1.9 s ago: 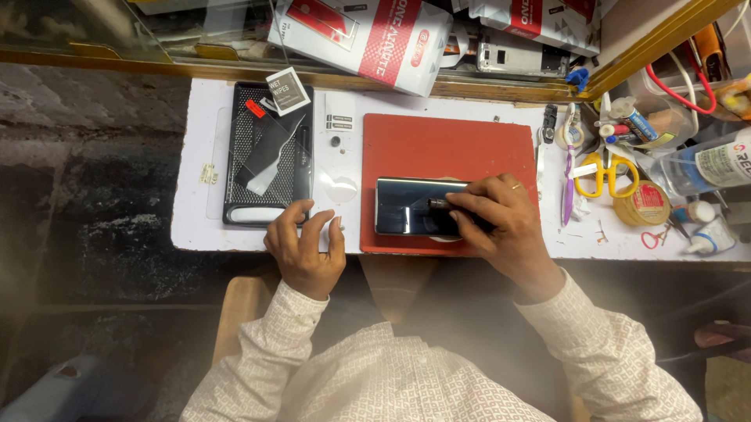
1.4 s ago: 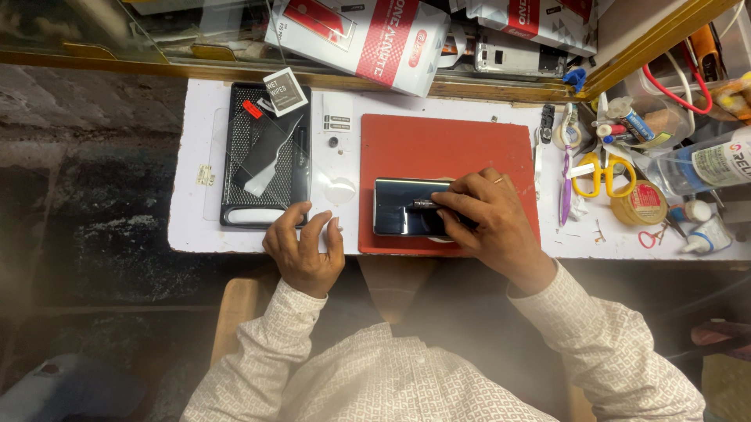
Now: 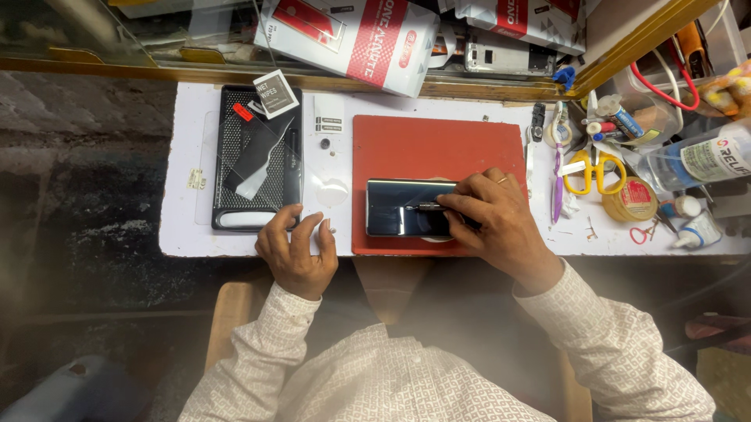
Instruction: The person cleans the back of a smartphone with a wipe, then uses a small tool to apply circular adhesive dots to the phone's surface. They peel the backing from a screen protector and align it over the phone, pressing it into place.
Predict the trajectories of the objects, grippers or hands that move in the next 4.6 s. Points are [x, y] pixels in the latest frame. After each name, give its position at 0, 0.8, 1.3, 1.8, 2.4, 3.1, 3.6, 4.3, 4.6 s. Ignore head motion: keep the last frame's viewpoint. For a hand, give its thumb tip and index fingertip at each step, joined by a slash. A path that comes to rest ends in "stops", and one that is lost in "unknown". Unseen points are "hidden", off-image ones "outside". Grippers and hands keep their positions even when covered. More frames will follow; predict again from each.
small dark glue vial: [431, 207] [453, 207] [476, 198] [554, 128] [547, 134] [539, 141] stops
white and red screen protector box: [346, 39] [346, 39] [346, 39] [346, 39] [358, 12] outside outside [195, 375] [203, 401]
left hand: [323, 223]/[317, 215] [321, 221]/[314, 215] [320, 223]/[311, 215] [329, 199]/[323, 187] [377, 96]/[398, 46] [349, 13]/outside [321, 36]/outside [170, 395]/[165, 351] [181, 396]/[174, 361]
right hand: [451, 217]/[441, 199] [473, 220]/[463, 202] [495, 211]/[489, 192] [563, 140]/[563, 135] [524, 125]/[533, 114] [433, 66]/[433, 36] [391, 62]/outside outside outside

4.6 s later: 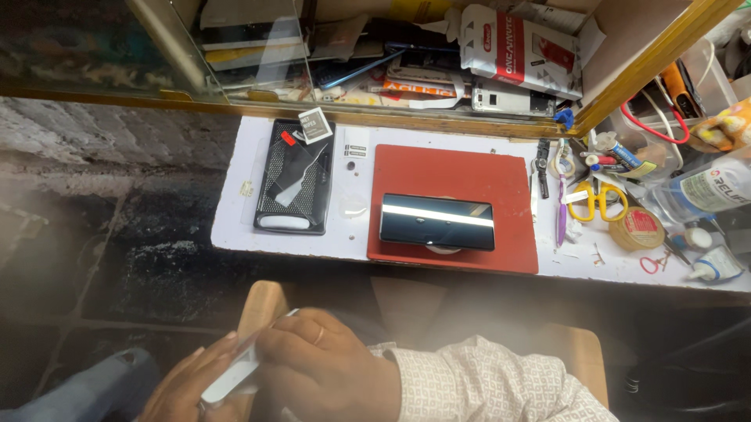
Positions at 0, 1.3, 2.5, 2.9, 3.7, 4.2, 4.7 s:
white and red screen protector box: [244, 366] [110, 340] [271, 174] [235, 153] stops
black plastic tray with white sheet: hidden hidden [422, 85] [350, 185] [319, 187] [337, 191] [308, 181]
small dark glue vial: hidden hidden [430, 112] [366, 224] hidden hidden hidden
left hand: [217, 386]/[216, 354] [111, 355]/[79, 330] [247, 128]/[223, 120] [286, 198]/[282, 165] [276, 201]/[283, 187] [293, 204]/[297, 192] [252, 191]/[258, 178]
right hand: [273, 385]/[251, 352] [306, 6]/[320, 0] [486, 96]/[479, 90] [429, 195]/[435, 159] [330, 248]/[319, 236] [336, 253]/[338, 242] [324, 240]/[332, 226]

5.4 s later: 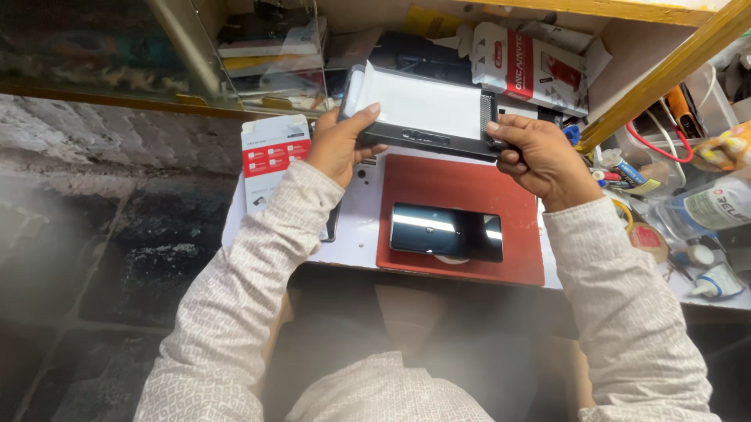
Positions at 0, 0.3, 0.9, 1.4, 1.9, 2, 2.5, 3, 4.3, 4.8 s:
black plastic tray with white sheet: [420, 111] [413, 75] [380, 41] [360, 43] hidden hidden hidden hidden hidden hidden
small dark glue vial: hidden hidden hidden hidden [437, 309] [442, 311] [435, 312] [432, 314] hidden [433, 294]
left hand: [373, 106]/[376, 111] [344, 88]/[346, 101] [243, 176]/[251, 171] [243, 211]/[247, 198] [428, 344]/[429, 318] [442, 355]/[456, 338] [438, 346]/[451, 336] [440, 350]/[459, 332] [427, 353]/[443, 331] [434, 304]/[418, 285]
right hand: [493, 125]/[493, 125] [475, 88]/[478, 90] [456, 34]/[454, 29] [390, 15]/[387, 19] [478, 278]/[457, 256] [462, 308]/[440, 287] [455, 318]/[426, 300] [467, 309]/[419, 299] [435, 341]/[423, 330] [453, 310]/[443, 294]

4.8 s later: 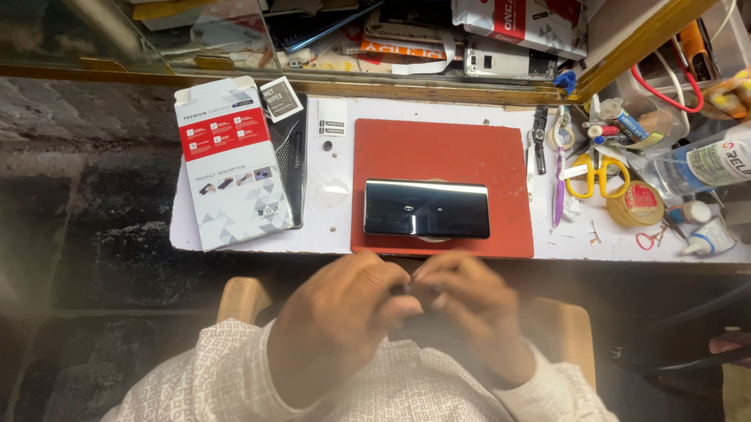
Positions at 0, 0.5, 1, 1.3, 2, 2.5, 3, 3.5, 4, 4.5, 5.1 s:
small dark glue vial: [413, 288] [442, 205] [410, 203] [405, 205] [404, 205] [404, 208] [416, 206] [443, 205] [436, 207] [457, 207] [472, 207]
tiny vial cap: hidden [324, 279] [339, 299] [338, 299] [334, 298] [334, 298] [334, 297] [337, 299] stops
left hand: [414, 309]/[394, 287] [331, 289]/[328, 272] [343, 307]/[341, 295] [343, 307]/[340, 295] [339, 307]/[336, 296] [339, 307]/[336, 296] [340, 307]/[337, 296] [342, 307]/[340, 297] [342, 308]/[341, 297] [344, 308]/[342, 297] [348, 309]/[346, 298]
right hand: [438, 299]/[426, 282] [447, 218]/[444, 196] [421, 209]/[417, 195] [414, 211]/[412, 196] [412, 212]/[409, 199] [414, 213]/[411, 200] [428, 212]/[425, 198] [452, 213]/[450, 199] [448, 215]/[444, 200] [465, 219]/[460, 204] [480, 217]/[479, 202]

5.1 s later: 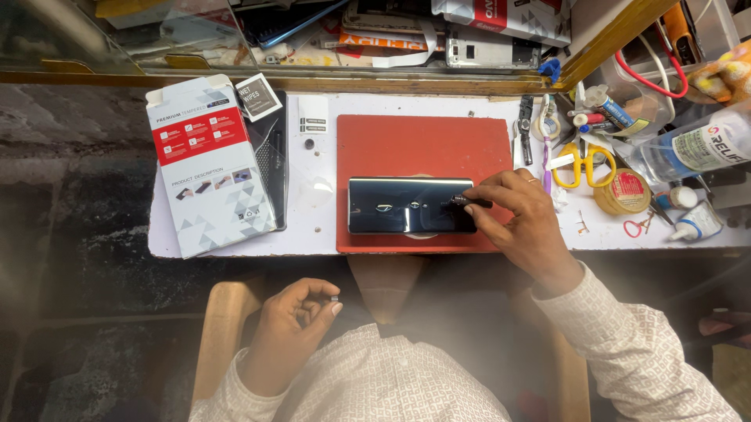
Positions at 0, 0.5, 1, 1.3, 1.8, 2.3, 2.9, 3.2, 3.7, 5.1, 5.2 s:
small dark glue vial: [462, 200] [459, 202] [470, 200] [510, 199] [413, 294] hidden hidden hidden hidden hidden hidden
tiny vial cap: [333, 299] [334, 299] [337, 300] [348, 303] [405, 292] hidden hidden hidden hidden hidden hidden
left hand: [340, 308]/[337, 297] [341, 308]/[338, 297] [342, 309]/[340, 296] [352, 312]/[351, 298] [408, 305]/[405, 286] [408, 338]/[414, 323] [409, 336]/[382, 328] [404, 352]/[396, 341] [394, 375]/[393, 367] [408, 358]/[425, 329] [410, 373]/[421, 339]
right hand: [471, 210]/[470, 195] [470, 212]/[466, 198] [480, 213]/[475, 201] [515, 214]/[508, 199] [419, 310]/[413, 292] [410, 327]/[397, 308] [404, 334]/[390, 325] [412, 344]/[389, 333] [407, 363]/[389, 352] [408, 346]/[400, 327] [407, 351]/[400, 334]

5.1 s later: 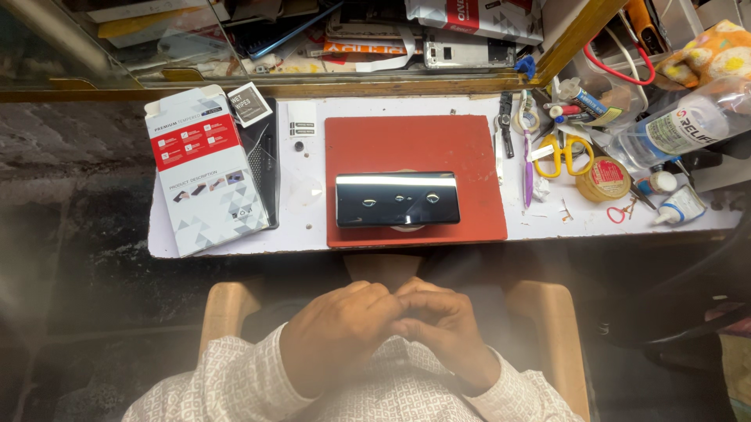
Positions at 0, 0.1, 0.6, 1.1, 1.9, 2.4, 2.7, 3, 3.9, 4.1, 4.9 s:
small dark glue vial: hidden hidden hidden hidden hidden [417, 230] [404, 181] [397, 180] [393, 182] [398, 179] [385, 292]
tiny vial cap: hidden hidden hidden hidden hidden hidden [318, 269] [319, 275] [322, 277] [319, 274] [376, 287]
left hand: [391, 337]/[407, 309] [394, 351]/[403, 319] [401, 348]/[413, 309] [385, 343]/[377, 332] [396, 325]/[368, 315] [359, 279]/[332, 280] [325, 281]/[313, 267] [325, 285]/[318, 271] [327, 288]/[321, 274] [327, 284]/[319, 270] [383, 300]/[376, 289]
right hand: [395, 330]/[388, 312] [395, 335]/[388, 319] [396, 334]/[388, 317] [392, 339]/[385, 324] [387, 329]/[377, 313] [421, 244]/[415, 223] [415, 190]/[410, 173] [408, 187]/[403, 174] [405, 189]/[398, 177] [407, 188]/[402, 178] [388, 306]/[379, 291]

